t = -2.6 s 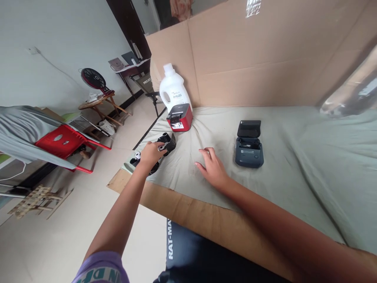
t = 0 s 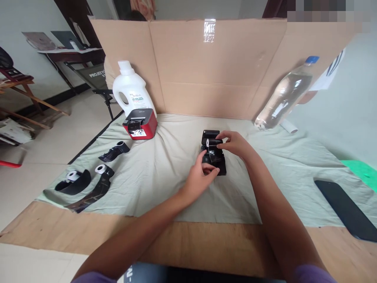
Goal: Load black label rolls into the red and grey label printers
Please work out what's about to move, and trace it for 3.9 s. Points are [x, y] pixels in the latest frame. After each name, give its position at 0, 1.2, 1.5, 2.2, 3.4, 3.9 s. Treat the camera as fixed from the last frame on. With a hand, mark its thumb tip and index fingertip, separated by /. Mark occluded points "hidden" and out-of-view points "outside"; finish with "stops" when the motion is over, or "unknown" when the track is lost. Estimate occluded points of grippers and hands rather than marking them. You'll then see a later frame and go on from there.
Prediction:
grey label printer: [212, 153] [209, 160] [209, 159] [203, 154] [204, 157] [204, 152]
black label roll: [213, 146] [211, 161] [212, 162] [213, 165] [213, 169] [213, 169]
left hand: [218, 168]/[207, 150] [209, 174]/[217, 169] [209, 175]/[217, 171] [209, 176]/[215, 168] [203, 164]/[204, 151] [204, 164]/[205, 154]
right hand: [219, 145]/[217, 140] [215, 150]/[213, 146] [213, 153]/[211, 150] [211, 153]/[207, 145] [212, 153]/[210, 142] [216, 154]/[210, 144]

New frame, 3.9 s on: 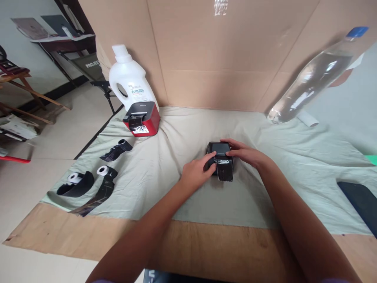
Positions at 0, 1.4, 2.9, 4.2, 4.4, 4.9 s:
grey label printer: [219, 157] [220, 158] [289, 136] [297, 137] stops
red label printer: [143, 119] [143, 119] [143, 119] [142, 116] [154, 115] [214, 137]
left hand: [213, 165]/[214, 153] [213, 167]/[218, 160] [229, 202]/[237, 203] [135, 119]/[133, 116] [145, 116]/[145, 115] [196, 145]/[198, 134]
right hand: [227, 153]/[220, 141] [219, 154]/[219, 141] [283, 135]/[301, 127] [138, 130]/[157, 107] [149, 128]/[166, 105] [209, 153]/[227, 125]

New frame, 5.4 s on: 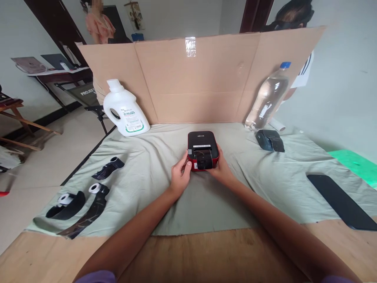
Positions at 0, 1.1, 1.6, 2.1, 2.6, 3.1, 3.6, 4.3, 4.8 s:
red label printer: [203, 151] [202, 152] [202, 152] [200, 154] [196, 154] [193, 153] [189, 146] [186, 151] [185, 149]
black label roll: hidden hidden hidden [204, 157] [203, 152] [199, 144] [133, 149] [117, 180] [117, 180]
black label roll: [113, 165] [113, 165] [113, 165] [113, 165] [113, 165] [113, 165] [113, 165] [113, 165] [126, 149]
left hand: [189, 161]/[188, 151] [188, 153]/[189, 157] [187, 152]/[185, 160] [187, 157]/[190, 153] [187, 157]/[191, 153] [188, 158]/[191, 152] [192, 161]/[192, 152] [188, 159]/[192, 150] [187, 157]/[191, 151]
right hand: [202, 164]/[211, 142] [202, 168]/[215, 143] [202, 168]/[214, 142] [206, 167]/[213, 144] [203, 150]/[197, 150] [198, 143]/[197, 143] [125, 144]/[129, 143] [105, 171]/[111, 161] [124, 151]/[123, 147]

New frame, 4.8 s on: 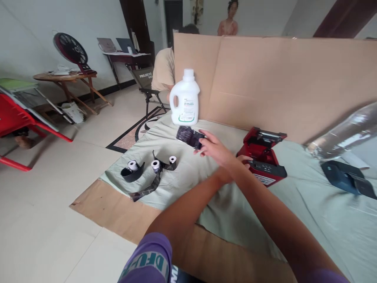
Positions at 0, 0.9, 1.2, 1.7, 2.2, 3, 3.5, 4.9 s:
red label printer: [262, 160] [267, 164] [265, 165] [264, 166] [262, 166] [262, 164] [262, 165] [191, 127]
black label roll: [193, 138] [264, 162] [266, 166] [273, 170] [272, 167] hidden hidden hidden
left hand: [253, 167]/[257, 161] [263, 179]/[268, 171] [261, 183]/[269, 174] [261, 184]/[269, 177] [257, 172]/[259, 160] [256, 169]/[258, 159] [255, 171]/[258, 159] [191, 137]/[187, 129]
right hand: [194, 139]/[190, 135] [266, 155]/[259, 152] [265, 158]/[262, 153] [298, 141]/[289, 143] [286, 164]/[284, 150] [283, 162]/[278, 151] [287, 164]/[279, 155] [201, 139]/[209, 127]

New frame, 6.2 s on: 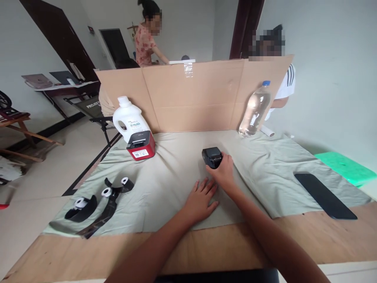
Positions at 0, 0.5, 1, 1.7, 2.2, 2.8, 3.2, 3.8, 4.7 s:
grey label printer: [212, 157] [204, 161] [204, 162] [203, 164] [204, 164] [203, 164] [203, 163] [202, 157] hidden
black label roll: hidden hidden hidden hidden hidden hidden hidden [206, 162] [139, 162]
left hand: [219, 203]/[218, 185] [218, 204]/[219, 189] [218, 204]/[218, 190] [192, 169]/[194, 164] [193, 168]/[196, 160] [191, 167]/[196, 163] [200, 168]/[197, 162] [201, 168]/[196, 161] unknown
right hand: [208, 164]/[219, 152] [198, 170]/[214, 154] [203, 167]/[213, 155] [209, 162]/[212, 156] [211, 161]/[211, 156] [211, 162]/[209, 157] [211, 156]/[207, 153] [205, 159]/[202, 157] [138, 165]/[140, 162]

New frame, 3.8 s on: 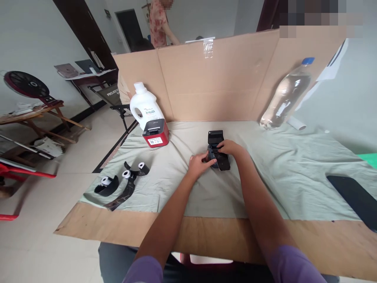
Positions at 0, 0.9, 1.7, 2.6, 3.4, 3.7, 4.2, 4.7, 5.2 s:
black label roll: [220, 155] [154, 150] [146, 155] stops
black label roll: [143, 168] [143, 168] [143, 168] [187, 148] [216, 146] [218, 149] [218, 153] stops
right hand: [220, 151]/[217, 149] [154, 153]/[155, 149] [144, 156]/[138, 148] [187, 148]/[187, 143] [217, 142]/[211, 141] [220, 142]/[213, 139] [217, 145]/[213, 144] [218, 147]/[215, 146] [221, 140]/[218, 136]

